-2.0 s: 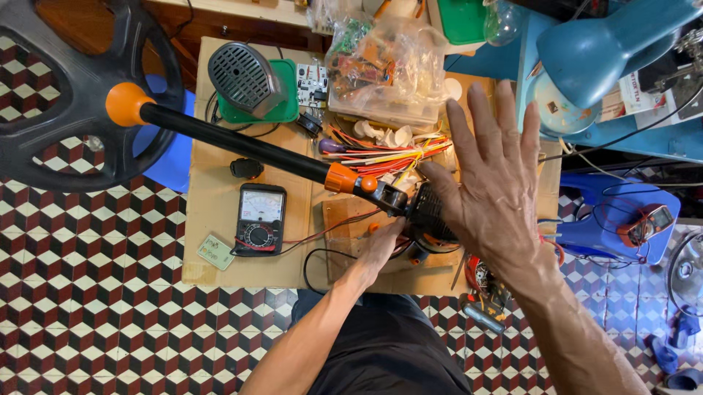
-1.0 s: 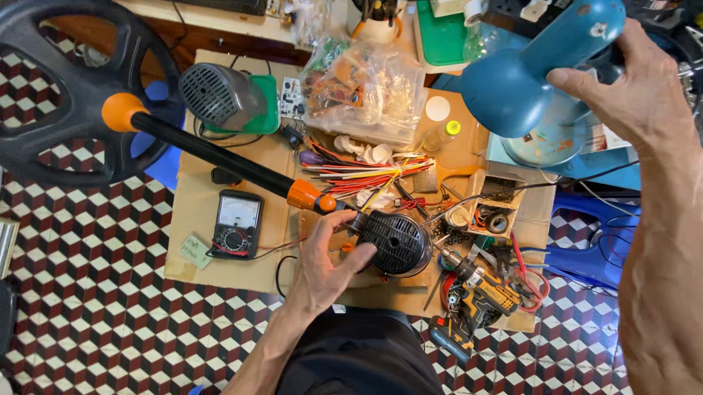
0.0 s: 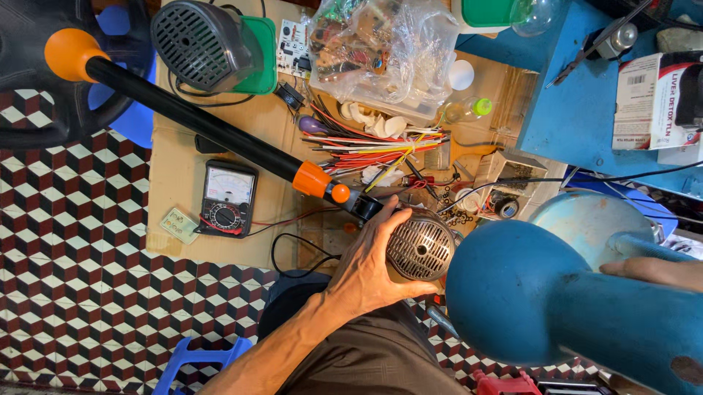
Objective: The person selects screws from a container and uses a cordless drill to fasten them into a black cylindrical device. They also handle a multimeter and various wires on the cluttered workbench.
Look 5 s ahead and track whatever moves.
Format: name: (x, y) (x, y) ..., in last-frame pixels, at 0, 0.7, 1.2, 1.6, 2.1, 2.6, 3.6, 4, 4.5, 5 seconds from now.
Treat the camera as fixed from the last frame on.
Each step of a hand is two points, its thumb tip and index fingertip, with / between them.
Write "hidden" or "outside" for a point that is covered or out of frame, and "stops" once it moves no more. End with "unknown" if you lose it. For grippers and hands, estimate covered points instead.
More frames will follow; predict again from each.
blue desk lamp: (569, 291) (570, 291) (569, 290) (569, 297) (574, 292) outside (620, 102) (595, 110) stops
yellow and black cordless drill: (439, 318) (439, 318) (439, 318) (439, 318) (439, 318) (439, 318) (439, 318) (439, 318) (506, 293) (525, 305)
left hand: (433, 296)/(405, 209) (432, 289)/(406, 208) (435, 289)/(408, 208) (433, 284)/(404, 204) (438, 286)/(410, 206) (454, 298)/(424, 211) (431, 317)/(409, 241) (447, 365)/(446, 346) (438, 238)/(422, 224) (443, 274)/(435, 260)
right hand: (603, 278)/(627, 278) (614, 277)/(641, 281) (616, 275)/(642, 280) (617, 278)/(641, 284) (633, 266)/(656, 271) outside unknown

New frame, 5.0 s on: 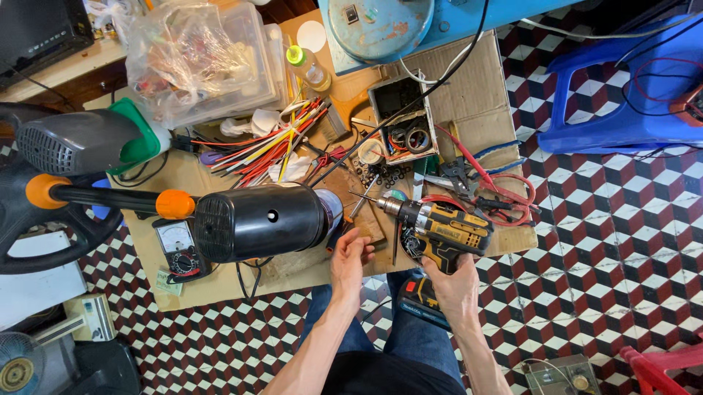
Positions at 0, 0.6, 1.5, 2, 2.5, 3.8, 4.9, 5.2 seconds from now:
yellow and black cordless drill: (445, 236) (395, 203) (483, 265) (515, 290) outside outside outside outside
small screw: hidden hidden hidden hidden hidden (177, 283) (153, 254) (159, 227)
left hand: (360, 239)/(359, 229) (365, 248)/(365, 238) (347, 183)/(330, 182) (351, 180)/(349, 182) (316, 286)/(334, 267) (159, 276)/(185, 267) (144, 260)/(156, 242) (155, 239)/(160, 221)
right hand: (425, 257)/(438, 247) (387, 228)/(408, 205) (459, 281)/(473, 275) (480, 299)/(496, 281) (496, 321)/(498, 275) outside/(335, 357) outside/(304, 388) outside/(279, 356)

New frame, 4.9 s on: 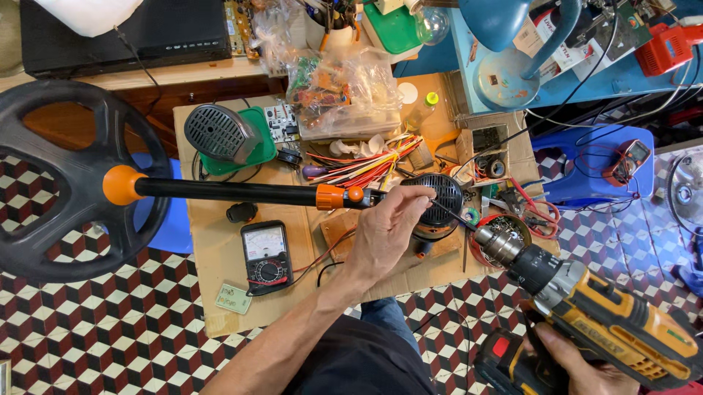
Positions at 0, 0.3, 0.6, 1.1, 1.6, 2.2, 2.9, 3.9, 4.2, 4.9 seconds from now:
yellow and black cordless drill: (599, 320) (631, 236) (554, 128) (492, 137) (467, 146) (582, 187) (524, 225) (516, 212) (521, 215) (519, 209)
small screw: (432, 200) (438, 178) hidden hidden hidden hidden hidden hidden hidden hidden
left hand: (425, 204)/(429, 192) (430, 189)/(434, 175) (410, 194)/(430, 181) (412, 204)/(431, 191) (416, 207)/(427, 192) (437, 227)/(422, 163) (431, 231)/(419, 174) stops
right hand: (546, 328)/(563, 294) (588, 278)/(586, 246) (559, 192)/(548, 155) (512, 186)/(530, 169) (500, 187)/(517, 173) (541, 231)/(537, 199) (525, 254)/(522, 218) (526, 258)/(529, 236) (529, 259)/(530, 237) (524, 245)/(526, 221)

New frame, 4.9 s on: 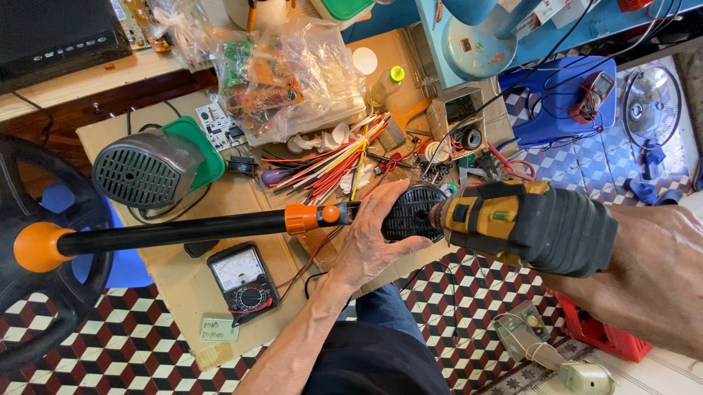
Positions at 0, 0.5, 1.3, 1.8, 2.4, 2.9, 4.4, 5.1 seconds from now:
yellow and black cordless drill: (527, 226) (499, 223) (462, 202) (452, 210) (461, 245) (494, 235) (443, 195) (428, 194)
left hand: (429, 249)/(408, 183) (429, 247)/(407, 182) (429, 249)/(407, 186) (423, 246)/(401, 191) (420, 245)/(407, 183) (428, 250)/(404, 185) (423, 240)/(404, 188) (419, 235)/(404, 207)
right hand: (538, 271)/(535, 238) (523, 260)/(509, 221) (502, 231)/(510, 213) (503, 236)/(500, 217) (508, 252)/(461, 195) (488, 249)/(459, 188) (478, 237)/(486, 201) (484, 241)/(480, 207)

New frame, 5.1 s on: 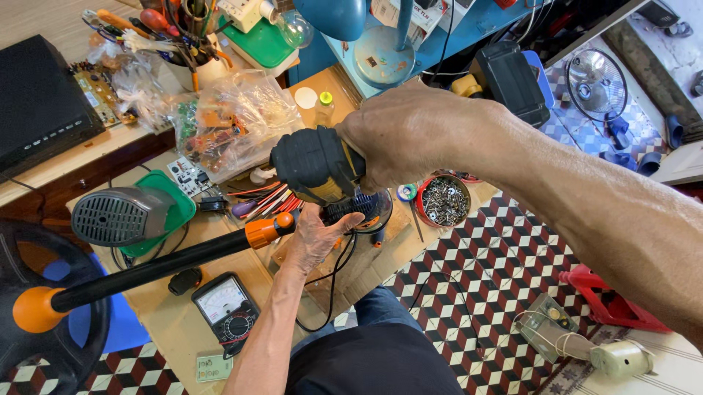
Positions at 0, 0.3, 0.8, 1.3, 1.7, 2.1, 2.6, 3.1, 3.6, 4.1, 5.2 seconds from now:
yellow and black cordless drill: (321, 165) (329, 165) (350, 155) (381, 152) (371, 160) (392, 161) (396, 159) (396, 166) (398, 168) (397, 170) (395, 173)
left hand: (362, 218)/(351, 201) (365, 218)/(350, 190) (365, 218)/(337, 179) (369, 218)/(341, 166) stops
right hand: (375, 191)/(369, 167) (382, 193)/(378, 166) (385, 197)/(388, 161) (401, 194)/(411, 168) (400, 188)/(404, 167) (408, 187)/(415, 167) (409, 184)/(422, 167) (412, 184)/(400, 157) (412, 194)/(409, 159) (416, 187)/(407, 153) (418, 181)/(384, 148)

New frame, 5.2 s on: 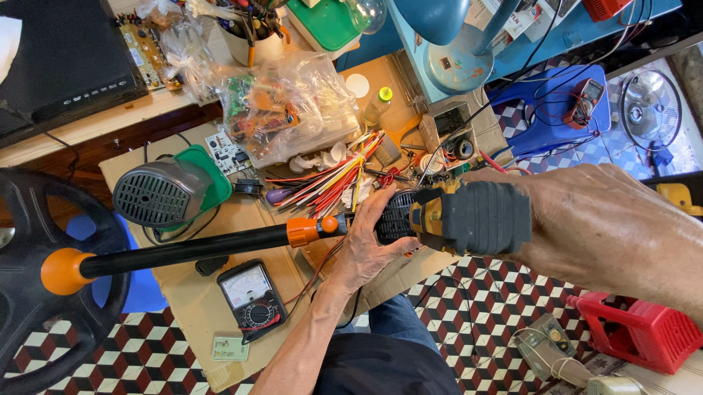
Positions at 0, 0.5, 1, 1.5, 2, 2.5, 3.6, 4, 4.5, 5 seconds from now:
yellow and black cordless drill: (475, 218) (477, 216) (477, 217) (477, 225) (478, 223) (674, 286) (584, 188) (529, 132) (471, 111) (464, 114)
left hand: (421, 249)/(397, 186) (421, 250)/(397, 187) (421, 250)/(397, 188) (420, 251)/(396, 189) (420, 252)/(396, 189) (410, 250)/(383, 189) (508, 257)/(498, 250) (474, 266)/(463, 260) (437, 262)/(426, 257) (441, 202)/(424, 197)
right hand: (504, 237)/(464, 186) (494, 240)/(480, 195) (494, 243)/(474, 198) (501, 242)/(471, 193) (495, 244)/(468, 192) (609, 300)/(623, 258) (574, 183)/(563, 184) (525, 122)/(511, 130) (458, 98)/(450, 106) (446, 142)/(440, 135)

